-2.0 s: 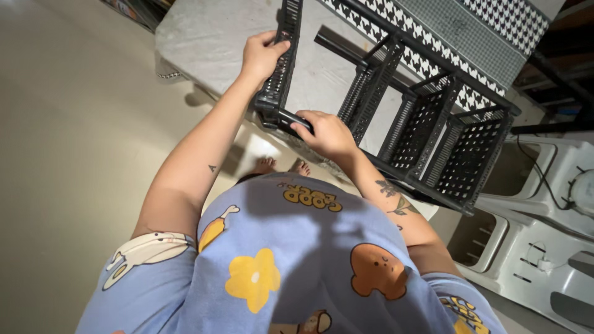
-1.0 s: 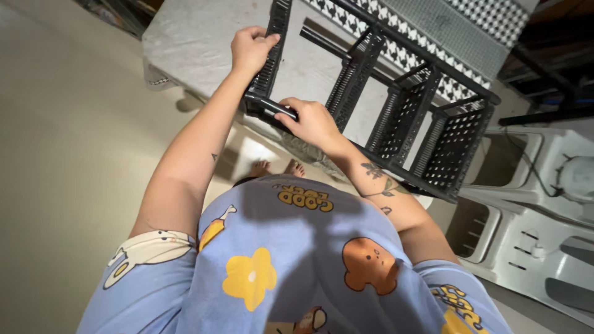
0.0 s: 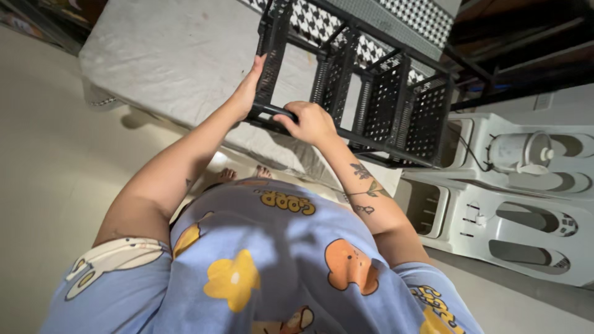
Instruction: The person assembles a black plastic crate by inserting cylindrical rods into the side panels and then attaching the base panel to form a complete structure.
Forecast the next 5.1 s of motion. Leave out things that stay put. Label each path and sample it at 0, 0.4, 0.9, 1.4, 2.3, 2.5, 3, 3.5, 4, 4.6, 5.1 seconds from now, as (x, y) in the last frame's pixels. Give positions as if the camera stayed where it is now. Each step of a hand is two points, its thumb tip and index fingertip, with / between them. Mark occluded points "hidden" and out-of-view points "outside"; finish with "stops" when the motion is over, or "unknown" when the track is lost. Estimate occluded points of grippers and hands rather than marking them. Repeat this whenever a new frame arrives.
black plastic tiered rack: (364, 96) (365, 98) (362, 98) (361, 100) (351, 107) (354, 99) (359, 102) (360, 109) (371, 104) (375, 114) (370, 113)
black perforated tray panel: (272, 54) (272, 58) (272, 57) (261, 68) (260, 79) (263, 77) (265, 85) (269, 86) (284, 67) (283, 79) (281, 79)
left hand: (255, 59)/(273, 52) (260, 66)/(271, 58) (260, 67)/(271, 60) (269, 56)/(254, 38) (284, 43)/outside (293, 48)/outside (292, 63)/(270, 19) (292, 63)/(285, 43) (277, 91)/(295, 82) (264, 165)/(294, 150) (273, 164)/(275, 149)
right hand: (276, 118)/(287, 115) (275, 122)/(286, 118) (274, 123)/(286, 120) (280, 103)/(284, 100) (291, 17)/(296, 9) (278, 14)/(297, 14) (269, 11)/outside (285, 6)/outside (293, 138)/(304, 129) (306, 148)/(311, 146) (311, 150)/(310, 148)

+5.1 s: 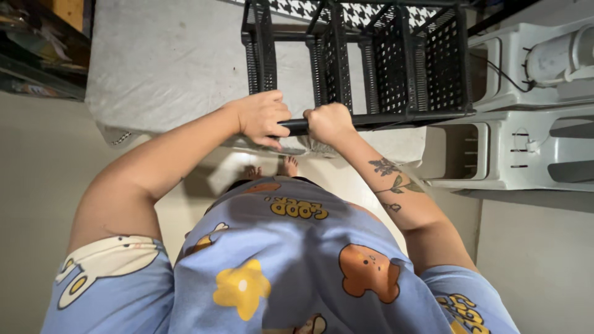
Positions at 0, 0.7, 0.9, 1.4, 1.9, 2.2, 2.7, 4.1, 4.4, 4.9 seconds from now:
black plastic tiered rack: (364, 67) (372, 55) (382, 57) (368, 24) (369, 28) (371, 27) (373, 35) (364, 36) (366, 39) (373, 35)
black perforated tray panel: (262, 60) (262, 41) (256, 31) (242, 24) (246, 29) (245, 31) (253, 35) (253, 63) (252, 63) (255, 55)
left hand: (277, 149)/(274, 133) (281, 128)/(253, 69) (264, 108)/(241, 63) (260, 80)/(240, 39) (246, 30)/(253, 21) (226, 16)/(249, 17) (224, 16)/(237, 16) outside/(260, 3) outside (221, 10)/outside
right hand: (314, 124)/(313, 122) (311, 87)/(324, 66) (307, 46)/(327, 19) (284, 16)/outside (271, 87)/(297, 77) (269, 88)/(295, 77) (269, 88)/(295, 79) (283, 2)/outside (283, 2)/(279, 1) (284, 17)/outside

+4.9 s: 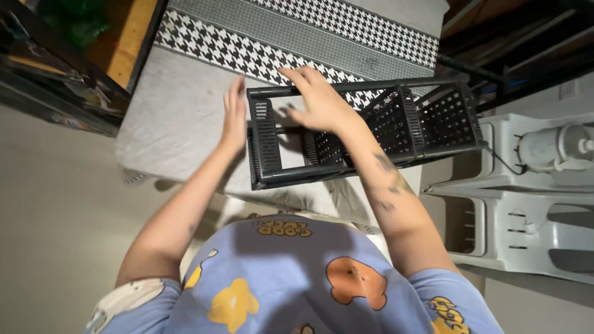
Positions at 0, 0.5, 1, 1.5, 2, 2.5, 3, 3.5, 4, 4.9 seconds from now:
black plastic tiered rack: (367, 130) (370, 123) (357, 158) (350, 142) (355, 145) (351, 138) (348, 145) (359, 147) (371, 139) (336, 92)
black perforated tray panel: (264, 136) (268, 123) (259, 132) (262, 118) (266, 121) (265, 115) (263, 123) (269, 122) (286, 107) (299, 44)
left hand: (240, 100)/(240, 79) (274, 173)/(266, 145) (257, 134)/(256, 128) (257, 115)/(265, 117) (237, 120)/(264, 125) (239, 126)/(266, 128) (242, 132)/(266, 135) (231, 149)/(248, 155) (228, 151)/(239, 150) (301, 144)/(297, 141)
right hand: (291, 112)/(284, 75) (336, 156)/(335, 126) (330, 103)/(330, 95) (277, 161)/(278, 151) (270, 174)/(281, 170) (268, 180)/(278, 175) (263, 184)/(273, 177) (290, 190)/(285, 169) (324, 180)/(350, 146) (383, 163)/(395, 148)

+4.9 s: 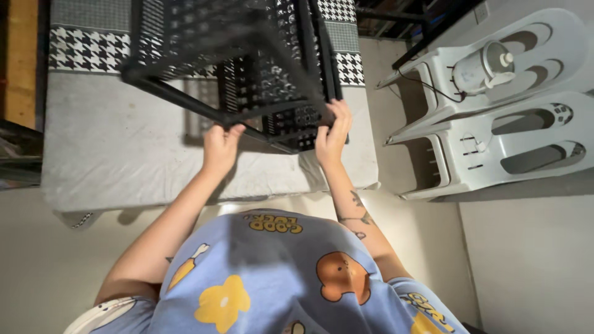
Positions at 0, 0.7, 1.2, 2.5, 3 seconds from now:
black plastic tiered rack: (260, 65) (298, 47) (295, 53) (256, 78) (269, 78)
black perforated tray panel: (204, 23) (327, 2) outside hidden hidden
left hand: (242, 127)/(239, 125) (284, 158)/(267, 111) (253, 121)/(212, 86) (210, 118)/(185, 88) (217, 147)/(187, 125)
right hand: (325, 123)/(330, 104) (286, 130)/(296, 117) (321, 126)/(332, 107) (294, 142)/(312, 113) (304, 151)/(320, 125)

